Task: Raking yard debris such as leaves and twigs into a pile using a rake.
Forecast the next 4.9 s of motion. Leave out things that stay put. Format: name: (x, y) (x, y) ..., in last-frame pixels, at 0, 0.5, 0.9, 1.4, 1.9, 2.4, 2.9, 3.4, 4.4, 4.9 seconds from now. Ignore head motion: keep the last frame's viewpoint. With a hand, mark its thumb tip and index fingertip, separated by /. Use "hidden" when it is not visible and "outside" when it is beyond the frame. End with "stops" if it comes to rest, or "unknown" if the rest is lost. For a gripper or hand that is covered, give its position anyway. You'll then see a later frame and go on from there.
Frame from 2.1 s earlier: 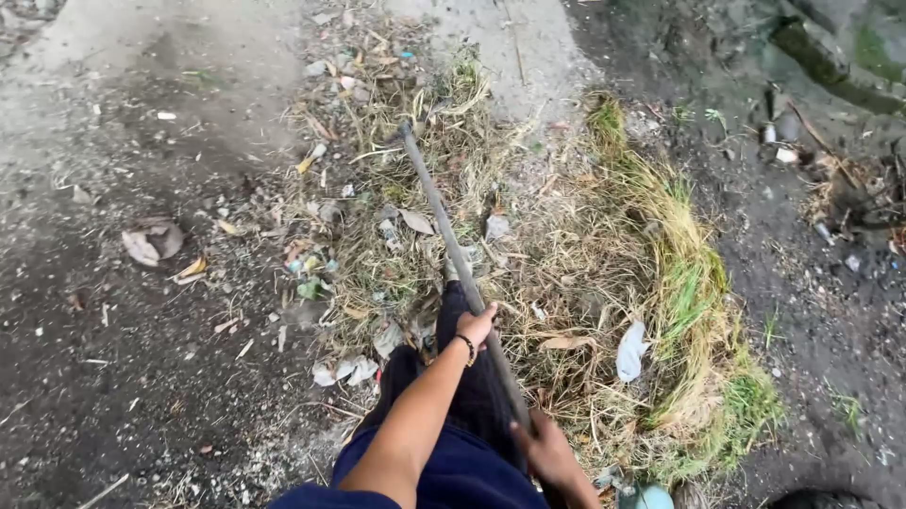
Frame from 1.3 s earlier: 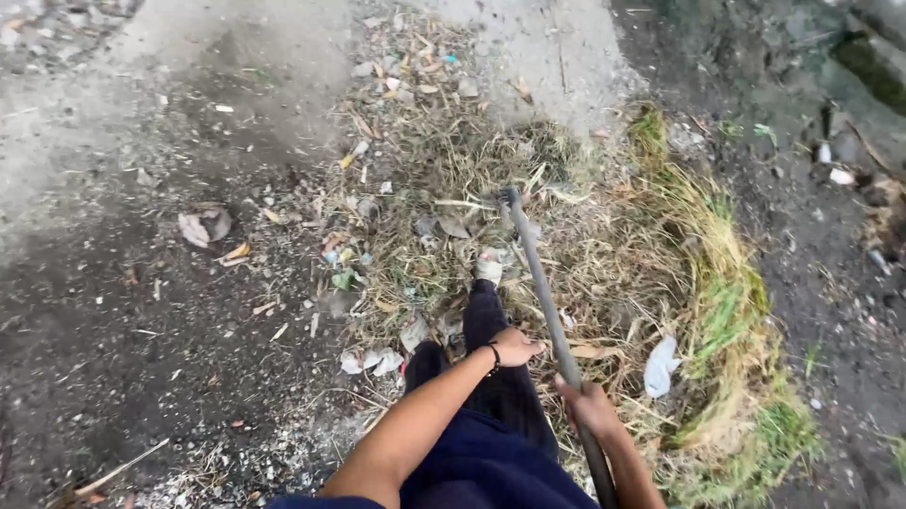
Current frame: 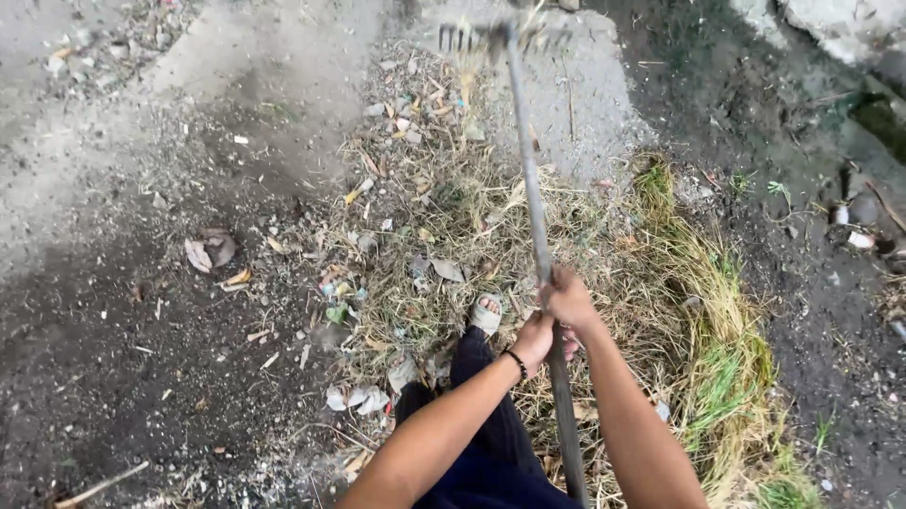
long-handled metal rake: (537, 226) (508, 309) (504, 331) (513, 371) (484, 258) (442, 256) (461, 283) (475, 344) (503, 252) (492, 274)
left hand: (559, 305)/(563, 320) (552, 388)/(547, 388) (522, 424)/(531, 438) (547, 425)/(542, 435) (515, 298)/(514, 300) (481, 302)/(477, 305) (539, 398)/(537, 399) (481, 363)/(477, 379) (523, 289)/(523, 295) (521, 327)/(515, 332)
right hand: (542, 293)/(537, 281) (507, 332)/(509, 336) (512, 360)/(507, 369) outside (504, 409)/(508, 406) (477, 333)/(475, 325) (456, 301)/(464, 304) (504, 418)/(503, 420) (502, 340)/(518, 323) (520, 318)/(522, 317)

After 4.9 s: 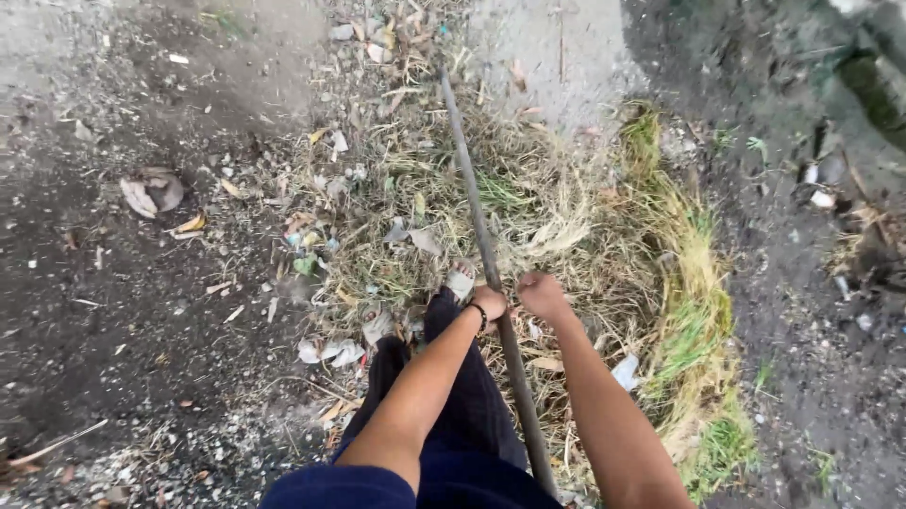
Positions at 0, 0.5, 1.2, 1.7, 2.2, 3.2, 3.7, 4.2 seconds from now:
long-handled metal rake: (483, 240) (481, 279) (491, 328) (477, 332) (307, 249) (389, 262) (422, 275) (432, 276)
left hand: (512, 297)/(504, 301) (516, 395)/(512, 395) (495, 336)/(483, 346) (526, 376)/(525, 382) (387, 242)/(328, 244) (491, 270)/(499, 277) (453, 268)/(454, 279) (500, 303)/(497, 294)
right hand: (514, 290)/(514, 288) (486, 302)/(486, 306) (507, 424)/(510, 437) (542, 479)/(564, 444) (368, 342)/(375, 318) (386, 280)/(395, 264) (511, 304)/(502, 291) (558, 347)/(543, 312)

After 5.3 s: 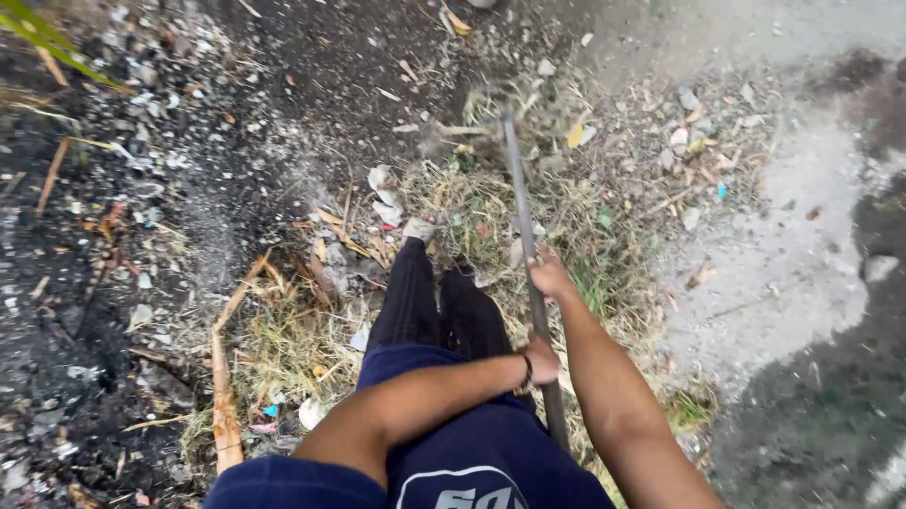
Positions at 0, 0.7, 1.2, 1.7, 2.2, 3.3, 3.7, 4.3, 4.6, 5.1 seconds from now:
long-handled metal rake: (529, 254) (521, 304) (603, 257) (574, 29) outside outside outside outside outside outside
left hand: (544, 375)/(538, 355) (548, 330)/(535, 326) (555, 259)/(547, 262) outside/(594, 40) outside outside outside outside outside outside
right hand: (529, 259)/(538, 249) (537, 431)/(546, 405) (577, 424)/(606, 383) (529, 281)/(549, 273) outside outside outside outside outside outside

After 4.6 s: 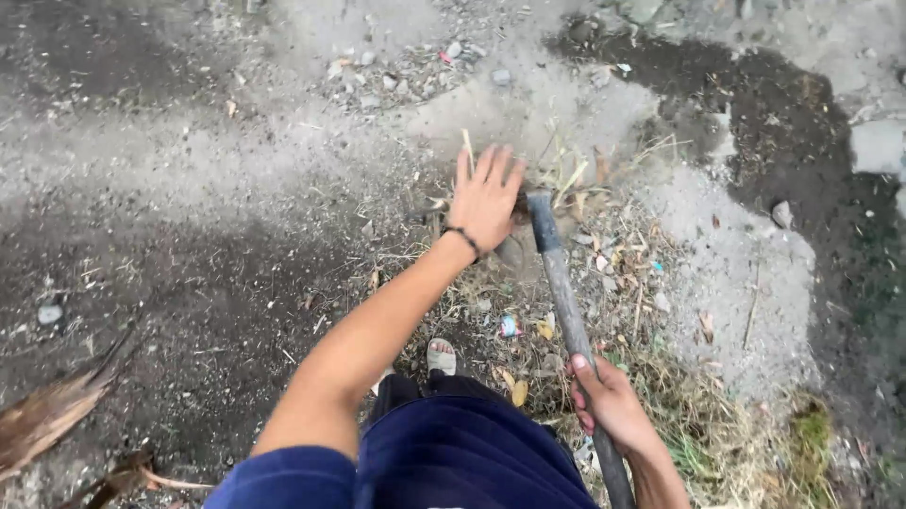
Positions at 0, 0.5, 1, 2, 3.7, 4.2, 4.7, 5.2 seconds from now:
long-handled metal rake: (576, 336) (603, 338) (596, 375) (604, 357) (122, 212) outside outside outside
left hand: (509, 216)/(519, 169) (518, 238)/(544, 207) (496, 310)/(496, 292) (523, 229)/(527, 220) (143, 192)/(169, 198) (46, 197)/(49, 201) outside outside
right hand: (577, 363)/(572, 383) (604, 387)/(590, 409) (604, 402)/(593, 427) (600, 382)/(597, 405) unknown

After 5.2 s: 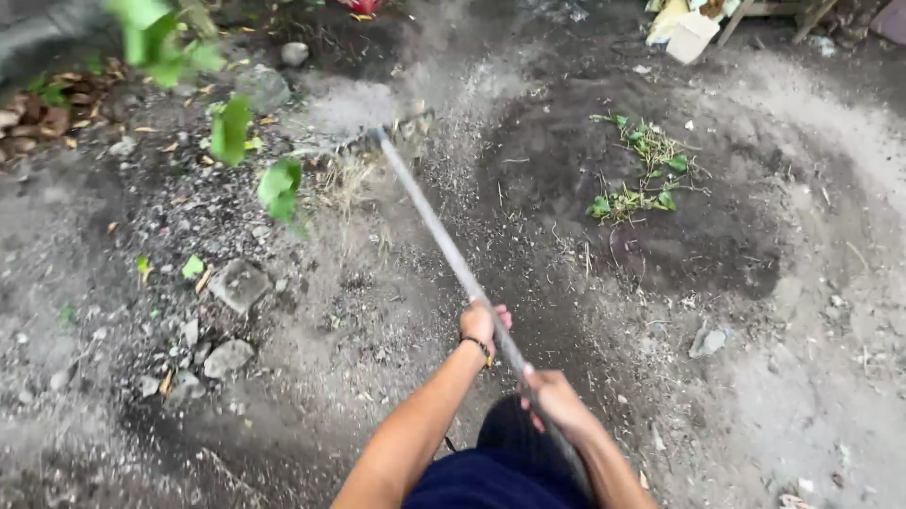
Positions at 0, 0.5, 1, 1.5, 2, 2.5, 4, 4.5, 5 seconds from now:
long-handled metal rake: (467, 279) (461, 79) (433, 3) outside outside outside outside outside outside
left hand: (475, 298)/(492, 301) (475, 125)/(487, 138) (455, 43)/(452, 51) outside outside outside outside outside outside
right hand: (527, 364)/(520, 391) (479, 105)/(476, 120) (452, 31)/(449, 41) outside outside outside unknown

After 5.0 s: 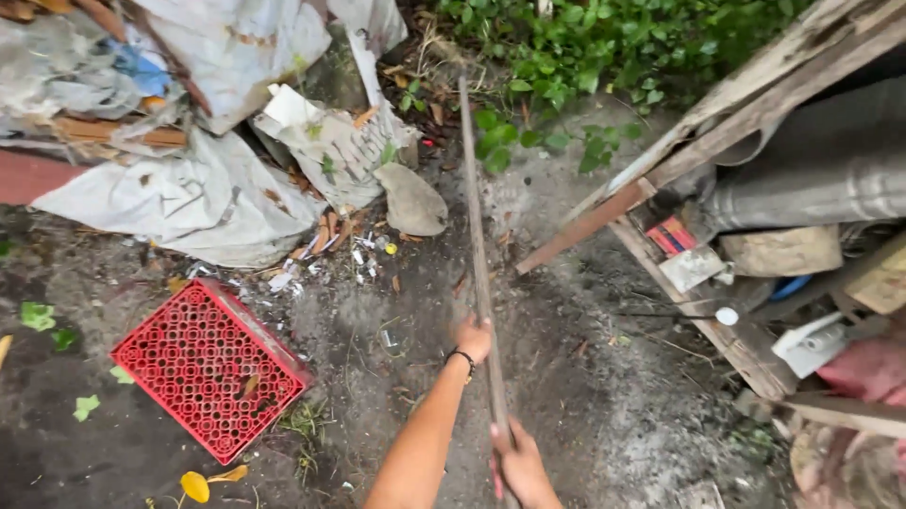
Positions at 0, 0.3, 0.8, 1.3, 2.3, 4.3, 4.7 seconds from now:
long-handled metal rake: (481, 290) (516, 328) (548, 449) (535, 446) (494, 273) (505, 390) (511, 423)
left hand: (487, 318)/(478, 320) (538, 401)/(535, 408) outside outside (524, 322)/(508, 329) (535, 499)/(530, 494) (520, 446)/(514, 457)
right hand: (492, 419)/(485, 420) (571, 464)/(563, 484) outside/(559, 489) outside (514, 367)/(524, 344) outside outside

